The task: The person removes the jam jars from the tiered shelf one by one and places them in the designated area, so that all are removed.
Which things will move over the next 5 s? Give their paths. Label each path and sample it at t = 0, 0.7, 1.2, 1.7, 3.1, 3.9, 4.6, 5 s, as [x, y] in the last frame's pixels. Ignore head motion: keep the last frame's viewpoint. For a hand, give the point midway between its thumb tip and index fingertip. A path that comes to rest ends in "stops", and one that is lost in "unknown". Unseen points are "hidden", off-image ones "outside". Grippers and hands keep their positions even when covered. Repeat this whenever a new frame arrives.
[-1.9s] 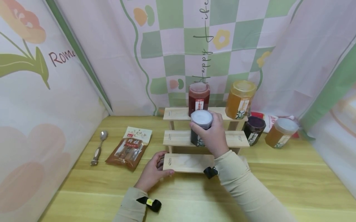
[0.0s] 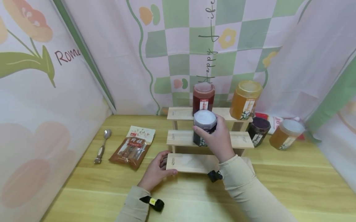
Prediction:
right hand: [209, 119] [217, 131] [223, 141] [235, 141] [290, 123] [298, 130] [292, 133] [290, 132]

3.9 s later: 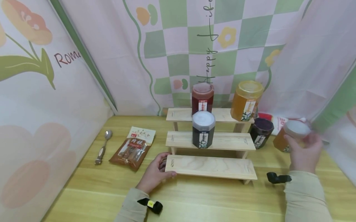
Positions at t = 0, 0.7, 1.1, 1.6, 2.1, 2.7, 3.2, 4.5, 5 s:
orange jam jar with white lid: [290, 136] [291, 136] [290, 137] [291, 140] [290, 144] [293, 146] [306, 140] [296, 134] [281, 135]
right hand: [303, 132] [297, 134] [295, 134] [295, 137] [294, 142] [297, 144] [307, 136] [294, 129] [280, 131]

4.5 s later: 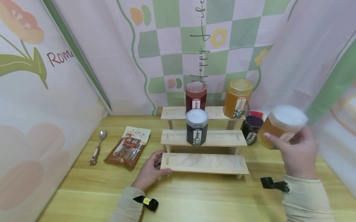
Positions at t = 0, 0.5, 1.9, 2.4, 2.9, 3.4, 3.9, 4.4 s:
orange jam jar with white lid: [281, 128] [268, 129] [246, 132] [241, 130] [239, 128] stops
right hand: [282, 125] [269, 127] [249, 131] [246, 129] stops

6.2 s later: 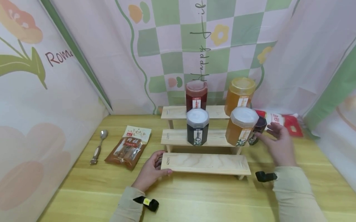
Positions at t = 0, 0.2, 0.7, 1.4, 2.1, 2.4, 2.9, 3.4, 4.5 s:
dark purple jam jar: [258, 128] [258, 128] [259, 130] [258, 130] [263, 136] [265, 140] [268, 150] [271, 161] [241, 164]
right hand: [271, 127] [269, 128] [260, 129] [262, 130] [269, 131] [272, 133] [277, 142] [279, 155] [250, 155]

